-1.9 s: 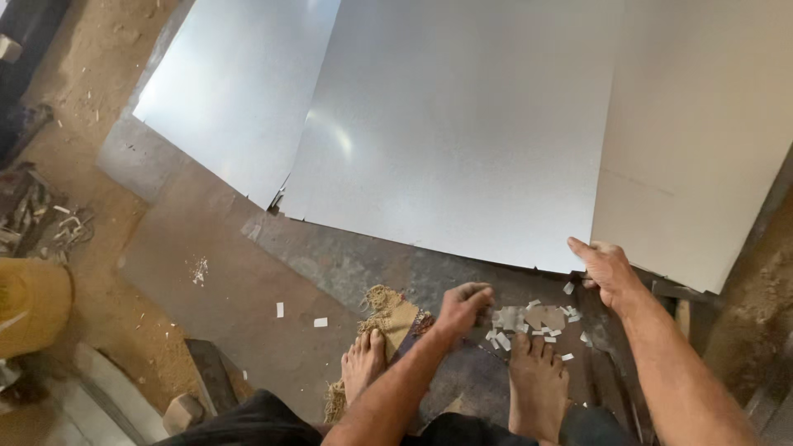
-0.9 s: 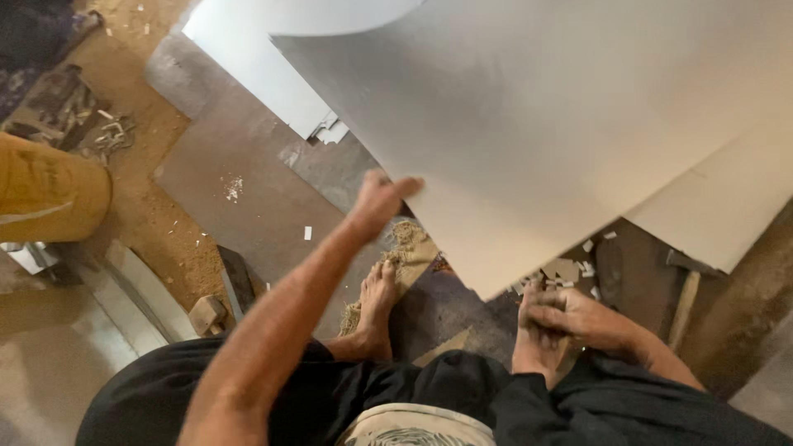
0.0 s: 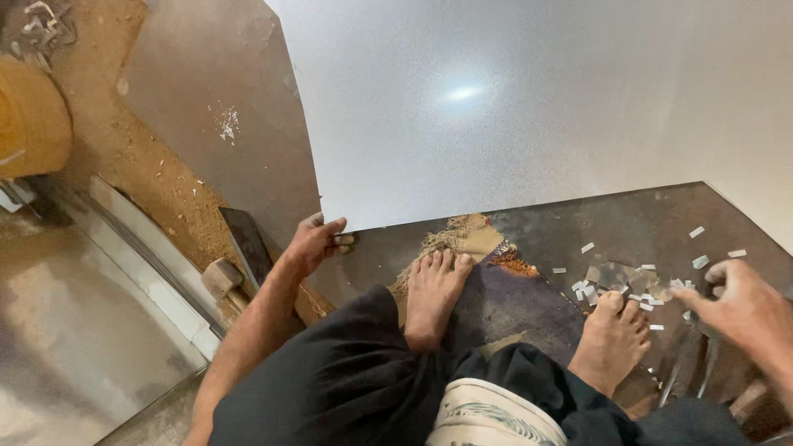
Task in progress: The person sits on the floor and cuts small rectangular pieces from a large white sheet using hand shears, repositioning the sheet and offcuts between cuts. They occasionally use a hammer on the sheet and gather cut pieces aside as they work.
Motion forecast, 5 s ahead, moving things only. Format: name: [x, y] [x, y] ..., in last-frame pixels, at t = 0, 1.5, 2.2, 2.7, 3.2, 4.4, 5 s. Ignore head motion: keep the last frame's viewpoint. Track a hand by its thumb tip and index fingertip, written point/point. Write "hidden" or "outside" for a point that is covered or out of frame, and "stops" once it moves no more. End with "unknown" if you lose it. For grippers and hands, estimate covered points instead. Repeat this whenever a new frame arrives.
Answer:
large silvery-white metal sheet: [508, 105] [469, 64] [470, 76] outside [489, 76] [501, 110] [520, 102]
small notched metal template: [619, 278] [619, 278] [619, 278] [619, 278] [619, 278] [619, 278] [583, 280]
left hand: [340, 219]/[344, 218] [260, 161]/[250, 158] [250, 155]/[250, 157] [274, 136]/[271, 135] [391, 225]/[391, 215] [408, 112]/[415, 108] [571, 277]/[569, 269]
right hand: [690, 298]/[723, 293] outside outside outside [725, 254]/[730, 260] [677, 259]/[677, 258] [670, 260]/[671, 255]

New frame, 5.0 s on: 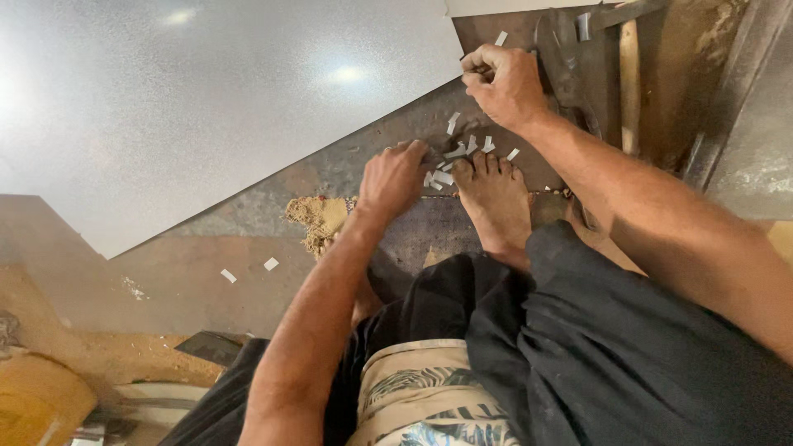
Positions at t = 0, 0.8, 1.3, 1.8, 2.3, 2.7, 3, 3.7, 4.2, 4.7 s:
large silvery-white metal sheet: [198, 93] [212, 104] [205, 114] [205, 119] [234, 103] [229, 105] [223, 101] [211, 120] [217, 117] [219, 116]
long dark hand shears: [564, 77] [564, 77] [564, 77] [564, 77] [577, 127] [538, 132] [505, 104] stops
small notched metal template: [434, 154] [432, 71] [429, 71] [429, 68] [452, 44] [458, 37] [455, 34] [444, 46] [447, 44] [436, 49]
left hand: [414, 164]/[413, 157] [406, 112]/[401, 66] [406, 111]/[399, 66] [391, 101]/[398, 78] [421, 75]/[427, 49] [426, 75]/[430, 44] [422, 74]/[430, 41] [428, 71]/[429, 50] [426, 71]/[430, 43] [432, 79]/[420, 51]
right hand: [467, 74]/[465, 69] [466, 73]/[464, 69] [464, 70]/[466, 72] [493, 88]/[497, 87] [567, 202]/[604, 169] [466, 184]/[469, 174] [490, 183]/[489, 174] [532, 203]/[529, 189] [530, 186]/[531, 170] [541, 199]/[531, 156]

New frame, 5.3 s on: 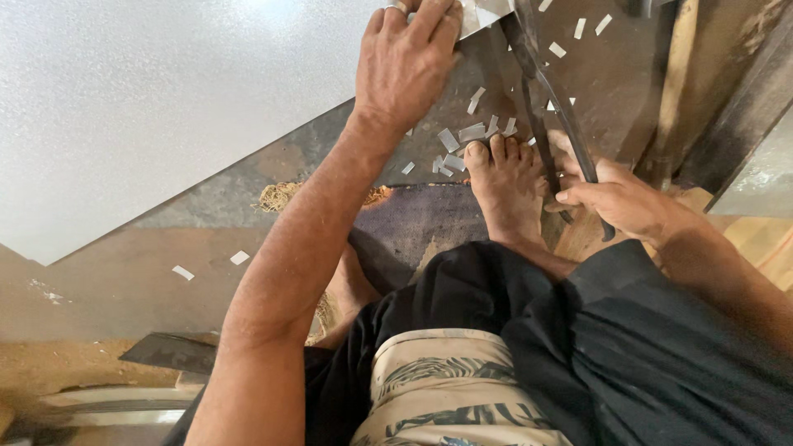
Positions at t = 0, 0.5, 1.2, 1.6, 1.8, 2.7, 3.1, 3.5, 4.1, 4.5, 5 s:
large silvery-white metal sheet: [180, 87] [176, 96] [163, 103] [162, 97] [162, 96] [178, 81] [194, 74] [199, 74] [269, 111] [286, 119] [296, 118]
long dark hand shears: [535, 81] [515, 100] [511, 91] [505, 89] [505, 89] [504, 89] [533, 72] [529, 70] [566, 111] [595, 70] [592, 69]
small notched metal template: [478, 15] [472, 20] [471, 21] [451, 21] [373, 63] hidden hidden hidden hidden hidden hidden
left hand: [450, 49]/[450, 8] [452, 37]/[453, 20] [446, 27]/[447, 18] [445, 36]/[422, 9] outside [440, 28]/[459, 35] [437, 31]/[459, 27] [439, 27]/[455, 32] [439, 103]/[457, 125] [464, 115]/[478, 122] [490, 101]/[511, 100]
right hand: [563, 192]/[547, 137] [553, 223]/[536, 185] [532, 203]/[518, 173] [533, 210]/[515, 176] [539, 210]/[517, 169] [532, 206]/[516, 145] [561, 198]/[535, 135] [543, 182]/[532, 126] [627, 154]/[634, 165] [690, 76]/[708, 66] [691, 66]/[691, 53]

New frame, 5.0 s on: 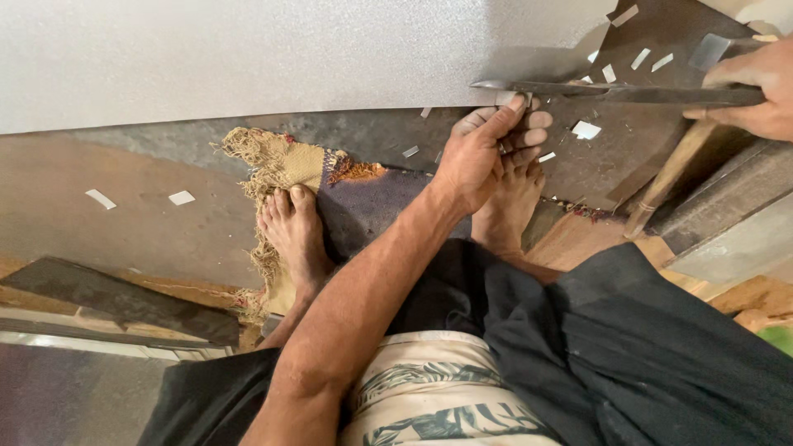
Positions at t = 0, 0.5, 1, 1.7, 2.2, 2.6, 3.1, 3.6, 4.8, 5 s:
large silvery-white metal sheet: [291, 57] [284, 32] [291, 36] [291, 36] [281, 23] [277, 2] [185, 35] [117, 72] outside outside
long dark hand shears: [607, 93] [597, 104] [593, 96] [580, 98] [584, 123] [573, 173] [742, 413] stops
left hand: [511, 103]/[532, 108] [516, 104]/[536, 111] [515, 103]/[538, 109] [515, 106]/[535, 112] [520, 107]/[541, 121] [493, 98]/[523, 119] [507, 171]/[497, 179] [503, 143]/[517, 113] [426, 92]/[401, 106] [436, 92]/[392, 119]
right hand: [693, 123]/[697, 109] [686, 146]/[661, 118] [680, 125]/[673, 100] [647, 127]/[623, 92] [690, 194]/[673, 192] [617, 239]/[618, 238] [562, 91]/[535, 86] [557, 101]/[536, 78] [475, 178]/[485, 168] [474, 173]/[483, 164]

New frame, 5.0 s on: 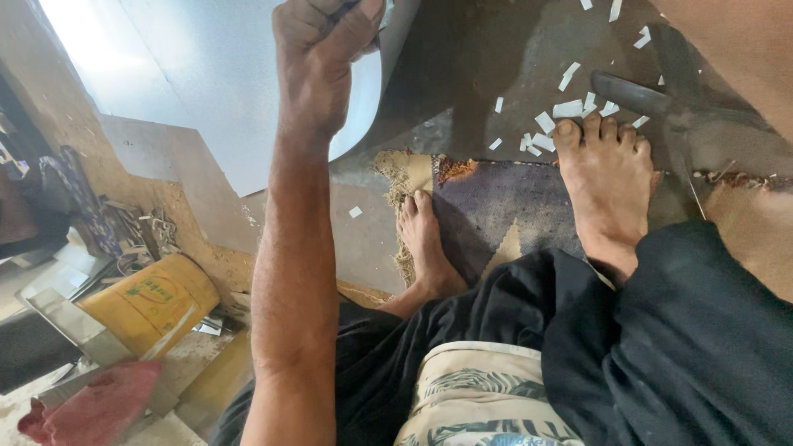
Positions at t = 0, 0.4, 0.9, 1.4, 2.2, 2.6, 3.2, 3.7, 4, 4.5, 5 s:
large silvery-white metal sheet: [229, 68] [282, 90] [316, 102] [305, 109] [294, 86] [306, 84] [293, 77] [287, 65] [279, 56] [291, 69] [273, 63]
long dark hand shears: [679, 114] [679, 114] [679, 114] [672, 136] [689, 106] [715, 114] [641, 83] [614, 97] [574, 100] [596, 101] [593, 107]
left hand: outside/[376, 33] [478, 85]/[499, 100] [512, 95]/[527, 100] [501, 116]/[513, 118] [511, 114]/[526, 119] [518, 114]/[533, 121] [517, 116]/[531, 126] [508, 121]/[520, 128] [503, 125]/[514, 134] [502, 121]/[526, 127] [494, 123]/[509, 129]
right hand: [575, 149]/[581, 137] [530, 63]/[537, 53] [690, 137]/[765, 47] [582, 145]/[591, 130] outside outside outside [739, 117]/[714, 122] [705, 109]/[724, 106] [701, 95]/[724, 94] [690, 103]/[686, 83]

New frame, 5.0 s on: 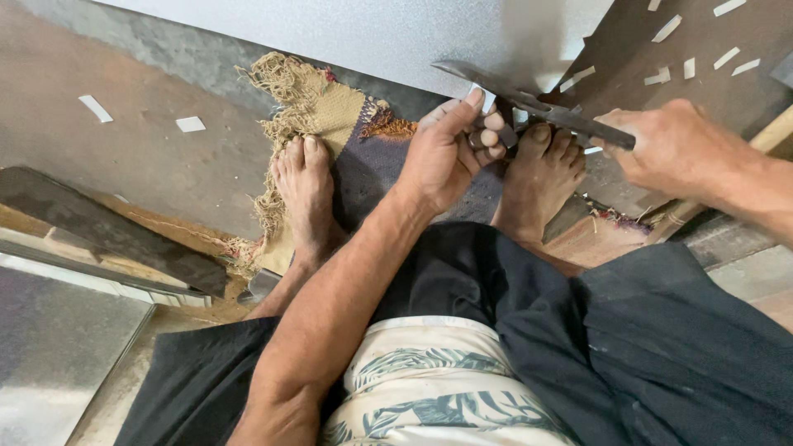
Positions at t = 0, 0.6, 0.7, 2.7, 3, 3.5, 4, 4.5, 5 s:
large silvery-white metal sheet: [390, 37] outside outside outside stops
long dark hand shears: [543, 111] [547, 147] [588, 179] [578, 160] stops
wooden-handled hammer: [766, 139] [766, 139] [766, 139] [645, 55] [734, 39] outside [678, 37] [707, 83] hidden
left hand: [468, 95]/[481, 112] [410, 55]/[419, 76] [457, 33]/[475, 55] outside outside outside outside outside outside
right hand: [609, 150]/[605, 123] [592, 198]/[587, 179] [587, 218]/[585, 201] [642, 119]/[683, 85] [704, 106]/[745, 78] [766, 32]/outside [675, 108]/[715, 79] [709, 120]/[745, 92] outside

